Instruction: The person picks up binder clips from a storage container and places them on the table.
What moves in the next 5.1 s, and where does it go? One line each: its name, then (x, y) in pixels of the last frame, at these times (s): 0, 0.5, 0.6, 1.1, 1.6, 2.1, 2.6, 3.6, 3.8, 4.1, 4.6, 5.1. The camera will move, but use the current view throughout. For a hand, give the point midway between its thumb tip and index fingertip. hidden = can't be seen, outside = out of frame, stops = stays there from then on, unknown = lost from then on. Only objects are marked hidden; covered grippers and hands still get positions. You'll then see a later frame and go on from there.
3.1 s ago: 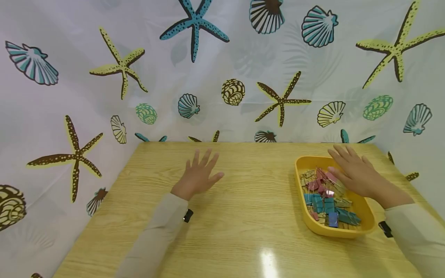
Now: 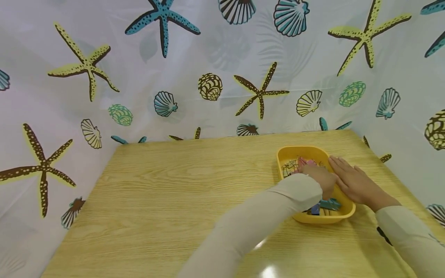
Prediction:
dark blue binder clip: (315, 210) hidden hidden hidden hidden (319, 184) (283, 158) (248, 164) stops
left hand: (323, 188) (331, 183) (332, 184) (333, 188) (331, 183) (317, 175) (282, 148) (251, 154) (250, 154) (249, 155) (247, 155) (247, 152)

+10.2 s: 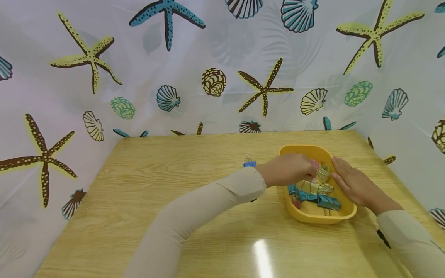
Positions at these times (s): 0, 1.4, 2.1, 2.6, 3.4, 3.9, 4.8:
yellow binder clip: (310, 188) (236, 166) stops
left hand: (308, 180) (241, 154) (242, 154) (242, 151) (258, 151) (306, 184) (340, 204)

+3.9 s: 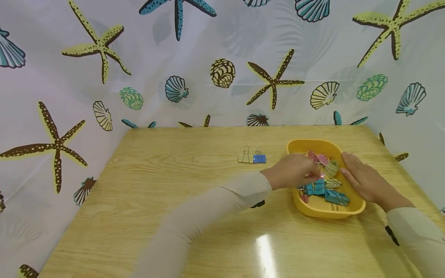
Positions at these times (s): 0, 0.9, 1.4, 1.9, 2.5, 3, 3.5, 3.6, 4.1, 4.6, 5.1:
large teal binder clip: (337, 198) hidden hidden hidden (343, 205) (342, 191) (337, 180) (335, 178) (276, 164) (231, 164) (228, 166)
left hand: (315, 179) (349, 200) (352, 201) (349, 200) (347, 193) (339, 180) (328, 163) (323, 160) (275, 146) (236, 148) (232, 151)

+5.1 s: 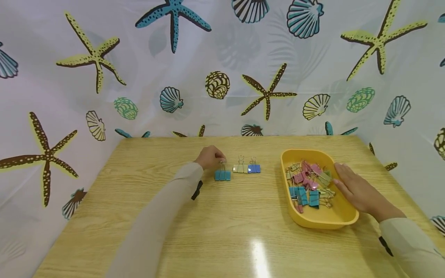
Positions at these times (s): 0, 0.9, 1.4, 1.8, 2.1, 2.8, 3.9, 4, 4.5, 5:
large teal binder clip: (222, 175) (223, 170) (223, 170) (225, 169) (225, 168) (226, 167) hidden hidden (228, 167) (228, 167)
left hand: (227, 160) (220, 153) (220, 165) (225, 167) (225, 166) (226, 165) (266, 167) (271, 173) (297, 182) (304, 191)

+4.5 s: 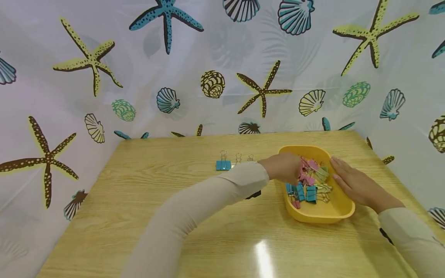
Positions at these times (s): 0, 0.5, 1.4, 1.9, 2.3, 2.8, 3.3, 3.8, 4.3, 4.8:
teal binder clip: (300, 191) hidden hidden (300, 198) (298, 191) (295, 188) (264, 171) (219, 165) (208, 168) (210, 167)
left hand: (292, 178) (300, 187) (303, 185) (303, 184) (308, 181) (303, 176) (268, 159) (223, 154) (212, 157) (213, 156)

